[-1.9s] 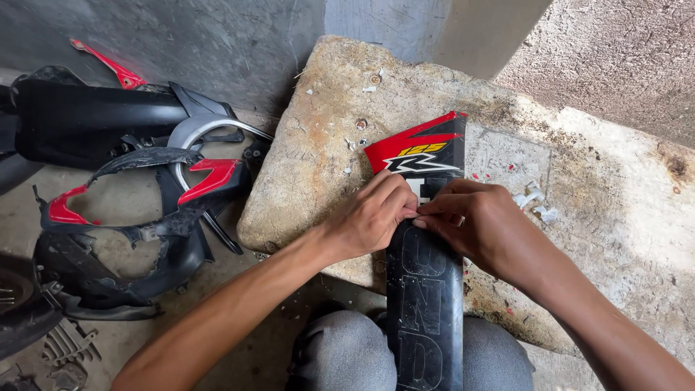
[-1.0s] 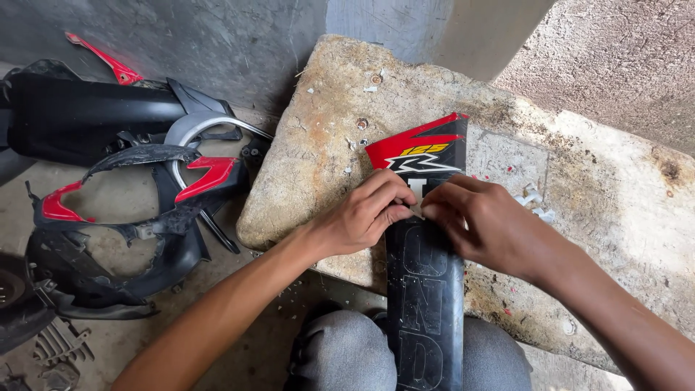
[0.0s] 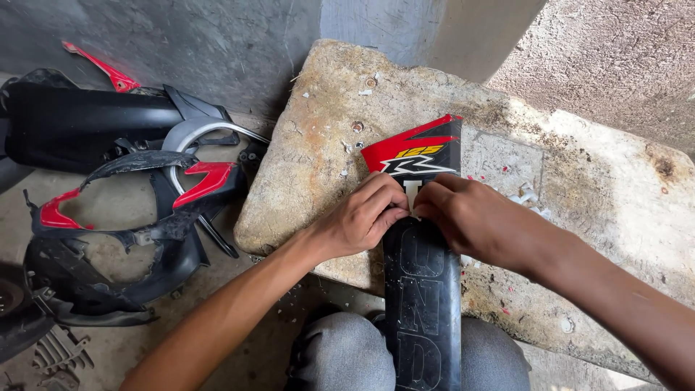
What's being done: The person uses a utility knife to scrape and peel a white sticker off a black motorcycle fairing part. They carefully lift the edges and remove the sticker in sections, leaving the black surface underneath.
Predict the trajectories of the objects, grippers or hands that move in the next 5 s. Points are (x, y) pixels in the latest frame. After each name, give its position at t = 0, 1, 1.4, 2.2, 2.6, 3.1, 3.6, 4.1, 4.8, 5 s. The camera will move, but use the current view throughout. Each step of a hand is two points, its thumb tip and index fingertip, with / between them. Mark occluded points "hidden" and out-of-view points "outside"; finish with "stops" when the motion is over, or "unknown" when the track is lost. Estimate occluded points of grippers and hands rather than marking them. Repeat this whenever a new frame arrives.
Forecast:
cream utility knife: hidden hidden (522, 235) (502, 225) (519, 229) (486, 238) (486, 238) (489, 242) stops
left hand: (404, 209)/(403, 207) (415, 219)/(415, 216) (419, 214)/(416, 212) (423, 217)/(420, 218) (412, 202)/(407, 206) (453, 249)/(415, 163) (452, 235)/(414, 166) (455, 239)/(416, 167) (454, 230)/(417, 165) (456, 231)/(417, 164)
right hand: (427, 211)/(434, 212) (454, 215)/(447, 207) (426, 283)/(428, 243) (500, 238)/(507, 215) (518, 229)/(513, 217) (487, 251)/(467, 226) (481, 247)/(468, 228) (481, 251)/(470, 236) (481, 245)/(472, 232) (482, 246)/(474, 231)

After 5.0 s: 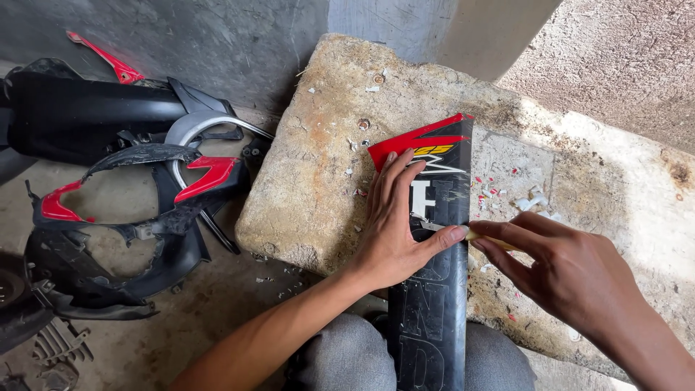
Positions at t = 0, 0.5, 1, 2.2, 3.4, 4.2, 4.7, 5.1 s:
cream utility knife: (497, 242) (499, 243) (497, 239) (504, 247) (520, 258) stops
left hand: (460, 233)/(422, 163) (465, 232)/(424, 163) (465, 232)/(423, 164) (426, 211)/(420, 207) (419, 215)/(419, 216) (412, 199)/(420, 203) (416, 184)/(421, 188) (426, 182)/(419, 182)
right hand: (487, 248)/(479, 233) (491, 249)/(488, 234) (495, 247)/(489, 226) (499, 255)/(503, 230) (429, 297)/(416, 258) (426, 298)/(418, 264) stops

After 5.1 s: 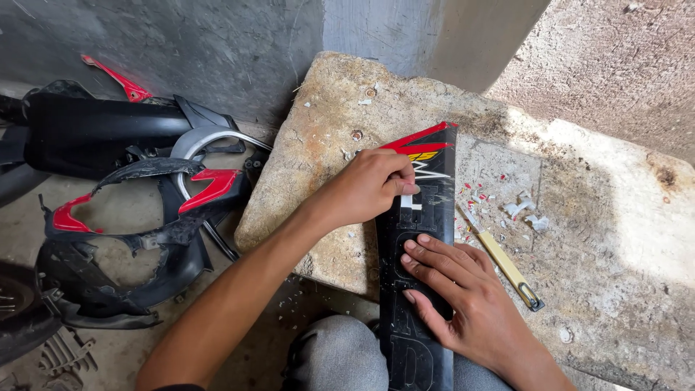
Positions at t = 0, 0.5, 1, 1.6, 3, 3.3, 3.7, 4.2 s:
cream utility knife: (501, 257) (501, 257) (501, 257) (501, 257) (502, 253) (520, 228) (485, 235) (485, 228)
white sticker piece: (407, 200) (409, 197) (410, 196) (413, 193) (330, 123) stops
left hand: (411, 188)/(404, 188) (397, 201)/(406, 200) (405, 193)/(406, 195) (405, 177)/(405, 183) (402, 199)/(405, 201) (404, 194)/(398, 170) (445, 248)/(399, 137) (445, 228)/(404, 143)
right hand: (409, 296)/(403, 263) (391, 281)/(403, 232) (393, 281)/(402, 232) (395, 280)/(402, 230) (487, 255)/(495, 236) (514, 230)/(524, 220) (463, 241)/(452, 220) (464, 237)/(455, 219)

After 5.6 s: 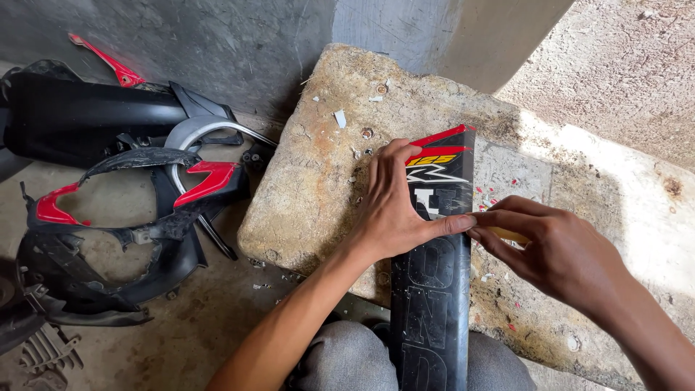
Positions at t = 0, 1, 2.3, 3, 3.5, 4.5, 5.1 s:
cream utility knife: (508, 234) (511, 226) (508, 223) (561, 241) (510, 233) (513, 210) (504, 228)
left hand: (468, 226)/(419, 147) (462, 229)/(420, 146) (459, 231)/(417, 154) (428, 205)/(428, 208) (446, 247)/(403, 134) (457, 228)/(406, 142) (448, 229)/(408, 142)
right hand: (484, 240)/(480, 232) (486, 240)/(473, 232) (489, 240)/(478, 219) (521, 239)/(513, 224) (485, 239)/(472, 226) (487, 220)/(479, 212) (475, 237)/(469, 231)

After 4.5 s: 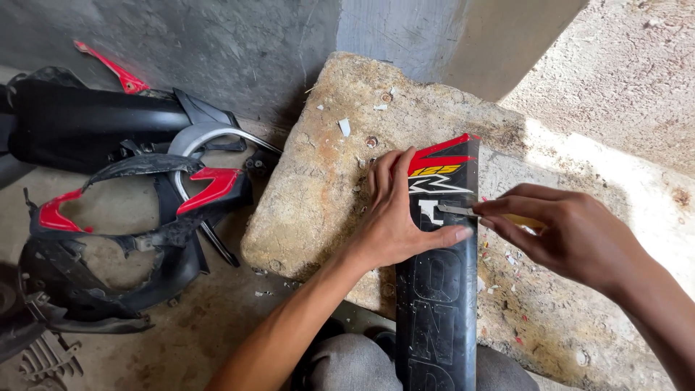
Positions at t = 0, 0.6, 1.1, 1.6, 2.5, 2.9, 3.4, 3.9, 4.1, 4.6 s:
cream utility knife: (521, 219) (512, 238) (509, 241) (509, 252) (512, 250) (515, 249) (518, 219) (545, 272) (522, 265) (527, 271)
left hand: (464, 236)/(414, 148) (455, 237)/(416, 149) (458, 234)/(417, 149) (459, 237)/(418, 148) (460, 235)/(418, 149) (461, 236)/(417, 150) (459, 248)/(416, 149) (425, 216)/(434, 218) (433, 213)/(429, 219) (428, 220)/(425, 217)
right hand: (494, 229)/(486, 221) (481, 245)/(476, 240) (485, 248)/(472, 233) (483, 254)/(479, 241) (484, 250)/(478, 239) (487, 249)/(482, 239) (497, 240)/(477, 224) (509, 250)/(502, 234) (504, 252)/(496, 234) (504, 259)/(495, 239)

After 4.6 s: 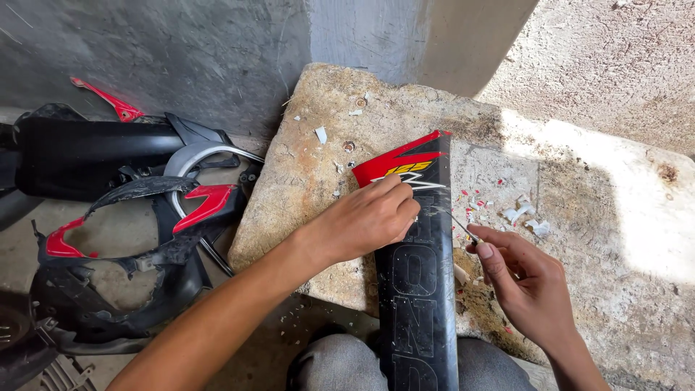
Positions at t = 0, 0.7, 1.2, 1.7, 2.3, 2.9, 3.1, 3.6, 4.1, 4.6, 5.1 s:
cream utility knife: (502, 261) (492, 230) (487, 226) (491, 233) (490, 239) (492, 221) (493, 221) (493, 221) (495, 221) (495, 224) (500, 217)
left hand: (403, 220)/(398, 218) (434, 240)/(396, 157) (433, 230)/(395, 156) (438, 233)/(395, 158) (440, 229)/(397, 157) (441, 224)/(397, 155) (444, 224)/(396, 154) (443, 230)/(396, 157) (446, 228)/(396, 154) (447, 232)/(397, 157) (446, 218)/(399, 157)
right hand: (478, 251)/(470, 232) (467, 241)/(461, 234) (465, 238)/(461, 231) (473, 244)/(461, 232) (473, 247)/(461, 231) (471, 232)/(462, 226) (474, 232)/(461, 224) (473, 234)/(466, 232) (478, 234)/(469, 226) (479, 236)/(469, 231) (479, 230)/(469, 220)

